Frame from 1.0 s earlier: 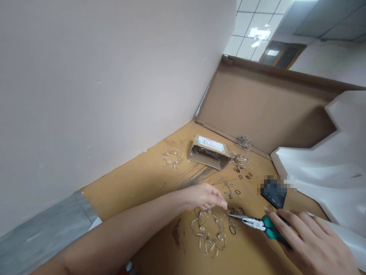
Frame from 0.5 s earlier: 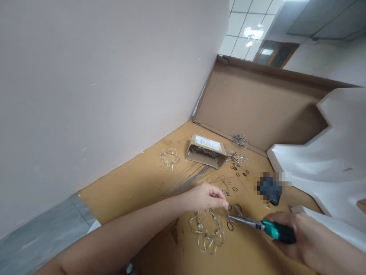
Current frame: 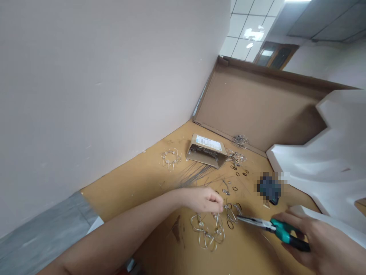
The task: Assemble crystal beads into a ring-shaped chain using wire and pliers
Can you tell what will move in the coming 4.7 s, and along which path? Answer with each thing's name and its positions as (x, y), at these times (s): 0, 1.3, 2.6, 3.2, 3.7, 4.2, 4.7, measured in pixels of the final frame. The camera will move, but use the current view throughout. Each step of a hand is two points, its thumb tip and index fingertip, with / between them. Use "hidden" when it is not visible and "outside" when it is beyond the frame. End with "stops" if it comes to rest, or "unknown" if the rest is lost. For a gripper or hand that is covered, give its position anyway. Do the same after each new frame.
green-handled needle-nose pliers: (274, 227) (254, 220) (251, 221) (249, 226) (259, 236) (251, 230) (258, 231)
left hand: (221, 211)/(214, 214) (220, 204)/(210, 201) (220, 206)/(209, 201) (220, 203)/(213, 206) (226, 195)/(220, 204) (228, 201)/(221, 204) (225, 204)/(219, 207)
right hand: (288, 233)/(274, 221) (286, 229)/(258, 210) (285, 231)/(258, 213) (260, 237)/(247, 225) (258, 242)/(260, 241) (251, 234)/(256, 230) (229, 201)/(224, 205)

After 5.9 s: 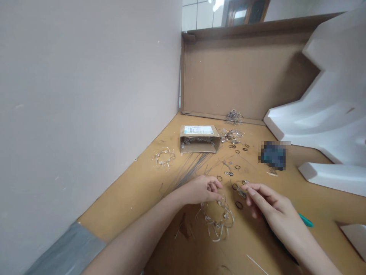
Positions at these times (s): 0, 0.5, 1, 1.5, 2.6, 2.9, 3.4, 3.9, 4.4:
crystal bead and wire ring chain: (216, 217) (212, 220) (214, 223) (215, 228) (213, 229) (215, 227) (216, 227) (217, 222) (213, 222)
left hand: (222, 200)/(223, 192) (217, 201)/(218, 202) (215, 199)/(217, 203) (216, 199)/(217, 203) (217, 199)/(217, 204) (216, 197)/(216, 201) (217, 197)/(216, 201) (220, 199)/(224, 200) (225, 198)/(230, 197)
right hand: (245, 187)/(243, 193) (236, 198)/(234, 207) (234, 210)/(229, 218) (235, 219)/(229, 220) (236, 224)/(242, 233) (237, 223)/(236, 226) (236, 222)/(232, 220) (234, 207)/(233, 211) (234, 201)/(232, 196)

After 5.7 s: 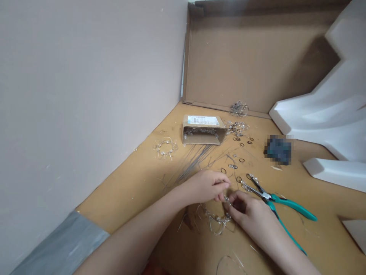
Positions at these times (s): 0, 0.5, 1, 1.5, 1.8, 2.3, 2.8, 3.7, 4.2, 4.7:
crystal bead and wire ring chain: (217, 214) (223, 218) (226, 218) (228, 222) (229, 226) (229, 227) (230, 230) (233, 224) (225, 216) (225, 217)
left hand: (228, 186)/(231, 191) (225, 182)/(232, 186) (224, 180)/(232, 182) (224, 187)/(233, 194) (227, 196)/(232, 200) (224, 196)/(229, 202) (227, 201)/(227, 203) (234, 190)/(236, 189) (240, 190)/(241, 183) (240, 195)/(239, 189)
right hand: (229, 204)/(231, 207) (235, 201)/(231, 203) (237, 200)/(233, 203) (238, 202)/(236, 205) (239, 203)/(237, 207) (239, 203)/(232, 203) (240, 206)/(233, 207) (243, 205)/(237, 207) (238, 204)/(236, 208) (235, 201)/(233, 205)

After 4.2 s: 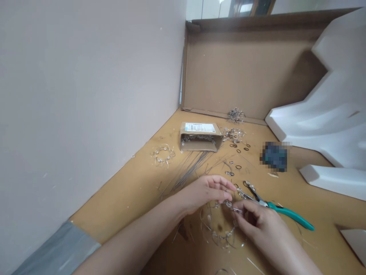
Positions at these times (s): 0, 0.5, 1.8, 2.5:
green-handled needle-nose pliers: (271, 205) (271, 205) (267, 209) (296, 211)
crystal bead and wire ring chain: (221, 225) (221, 226) (220, 218) (217, 215)
left hand: (234, 198)/(235, 191) (235, 204)/(234, 197) (230, 186)/(230, 185) (227, 184)/(227, 182)
right hand: (234, 212)/(232, 217) (231, 209)/(229, 214) (272, 228)/(272, 201) (304, 229)/(290, 211)

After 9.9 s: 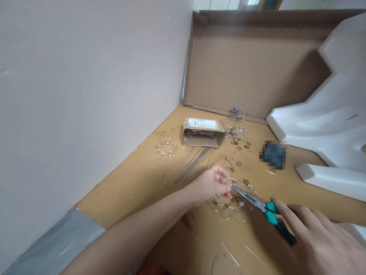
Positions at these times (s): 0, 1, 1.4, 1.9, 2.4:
green-handled needle-nose pliers: (269, 212) (274, 212) (279, 214) (275, 211) (276, 209)
left hand: (233, 191)/(227, 179) (233, 188)/(230, 180) (235, 189)/(234, 187) stops
right hand: (294, 231)/(275, 206) (285, 226)/(278, 210) (289, 231)/(284, 216) (286, 226)/(280, 210) (307, 232)/(281, 203)

